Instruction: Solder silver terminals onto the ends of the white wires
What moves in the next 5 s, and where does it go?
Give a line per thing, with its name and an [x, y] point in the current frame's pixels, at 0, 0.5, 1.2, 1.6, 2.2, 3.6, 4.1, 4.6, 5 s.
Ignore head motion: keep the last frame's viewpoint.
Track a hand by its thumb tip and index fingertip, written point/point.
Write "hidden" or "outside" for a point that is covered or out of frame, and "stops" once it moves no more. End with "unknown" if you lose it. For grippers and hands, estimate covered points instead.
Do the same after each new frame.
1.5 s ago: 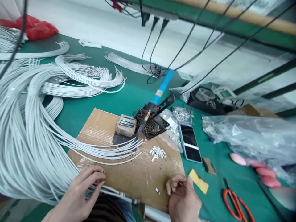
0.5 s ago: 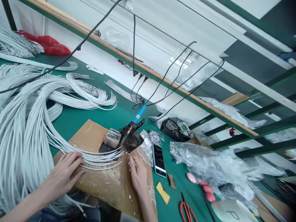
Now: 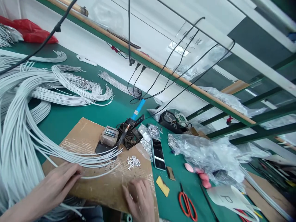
white wire: [99, 176] [101, 175] [105, 180] [103, 188] [105, 188] [108, 188] [107, 188] [107, 189] [111, 183]
thin solder wire: hidden hidden [132, 182] hidden hidden [139, 191] [141, 195] [143, 195] [133, 191]
left hand: [79, 175]/[81, 178] [111, 183]/[107, 187] [113, 178]/[102, 193] [116, 184]/[112, 187] [118, 180]/[112, 192] [118, 183]/[110, 194] [116, 181]/[110, 196] [113, 187]/[113, 196] [121, 180]/[114, 198]

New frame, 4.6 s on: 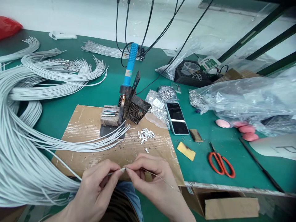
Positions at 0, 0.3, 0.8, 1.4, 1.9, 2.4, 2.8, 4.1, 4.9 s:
red-handled scissors: [220, 162] [220, 162] [220, 161] [177, 184] [125, 190] [127, 189] [125, 186] [236, 167] [236, 167]
white wire: [116, 172] [119, 165] [112, 161] [105, 170] [97, 180] [99, 180] [100, 180] [99, 171] [102, 175]
thin solder wire: [155, 176] [144, 172] hidden hidden [141, 193] [142, 194] [135, 192] hidden [133, 174]
left hand: [120, 170]/[122, 178] [125, 164]/[123, 181] [119, 155]/[117, 161] [111, 160]/[112, 170] [100, 171]/[101, 182] [102, 171]/[103, 182] [100, 170]/[107, 179] [100, 163]/[100, 175] [106, 170]/[101, 181]
right hand: [125, 168]/[123, 177] [130, 160]/[125, 172] [216, 154]/[220, 160] [161, 169]/[171, 177] [117, 172]/[130, 192] [120, 173]/[132, 192] [120, 171]/[125, 192] [208, 157]/[201, 154] [110, 171]/[104, 176]

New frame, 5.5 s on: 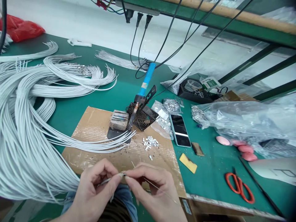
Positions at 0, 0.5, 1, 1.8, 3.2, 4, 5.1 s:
red-handled scissors: [239, 185] [239, 185] [239, 185] [239, 185] [239, 185] [239, 185] [191, 168]
white wire: [113, 178] [120, 175] [121, 166] [121, 165] [117, 154] [119, 147] [116, 159]
thin solder wire: [150, 183] [149, 173] [151, 172] [146, 189] hidden [151, 161] hidden
small silver terminal: [151, 157] [151, 157] [151, 157] [151, 157] [150, 151] [130, 150] [138, 151]
left hand: [119, 171]/[115, 183] [120, 173]/[121, 184] [126, 161]/[122, 174] [127, 157]/[123, 166] [126, 146]/[118, 154] [130, 142]/[121, 149] [121, 153]/[119, 163]
right hand: [124, 175]/[120, 181] [126, 169]/[127, 177] [129, 161]/[128, 170] [128, 166]/[124, 167] [149, 151]/[148, 152] [132, 145]/[130, 148] [171, 166]/[173, 163]

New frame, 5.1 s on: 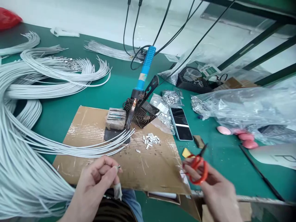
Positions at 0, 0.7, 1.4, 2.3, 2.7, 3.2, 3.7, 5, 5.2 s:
red-handled scissors: [197, 166] [137, 193] [157, 178] [249, 175] [249, 175] [249, 175] [249, 175] hidden hidden
white wire: [113, 169] [112, 174] [112, 173] [111, 167] [113, 162] [113, 156] [116, 155] [115, 153] [115, 150]
thin solder wire: hidden [165, 205] hidden [174, 204] [167, 178] [160, 164] [153, 162] [156, 166] [145, 156]
small silver terminal: [138, 151] [138, 151] [138, 151] [138, 151] [138, 151] [137, 148] [127, 150] [128, 151] [127, 148]
left hand: [119, 162]/[118, 172] [119, 168]/[118, 175] [118, 165]/[117, 173] [124, 161]/[117, 165] [125, 156]/[119, 158] [122, 150]/[120, 155] [126, 151]/[121, 156] [124, 148]/[122, 153] [124, 146]/[121, 150]
right hand: [174, 164]/[175, 161] [126, 185]/[145, 194] [145, 163]/[161, 181] [134, 190]/[118, 220] [142, 151]/[140, 152] [139, 147]/[137, 149] [129, 148]/[127, 149] [142, 144]/[130, 143] [146, 145]/[139, 139]

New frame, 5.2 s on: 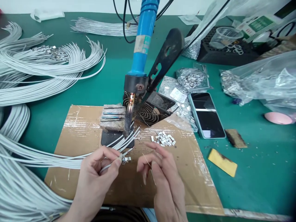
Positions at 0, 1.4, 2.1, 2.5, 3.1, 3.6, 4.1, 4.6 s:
white wire: [110, 166] [112, 147] stops
thin solder wire: [152, 173] [154, 163] stops
small silver terminal: [128, 159] [129, 140] stops
left hand: [122, 158]/[118, 166] [124, 138]/[122, 145] stops
right hand: [153, 156]/[143, 146] [135, 144]/[139, 156] [135, 144]/[139, 155] [135, 145]/[139, 155] [134, 144]/[138, 154] stops

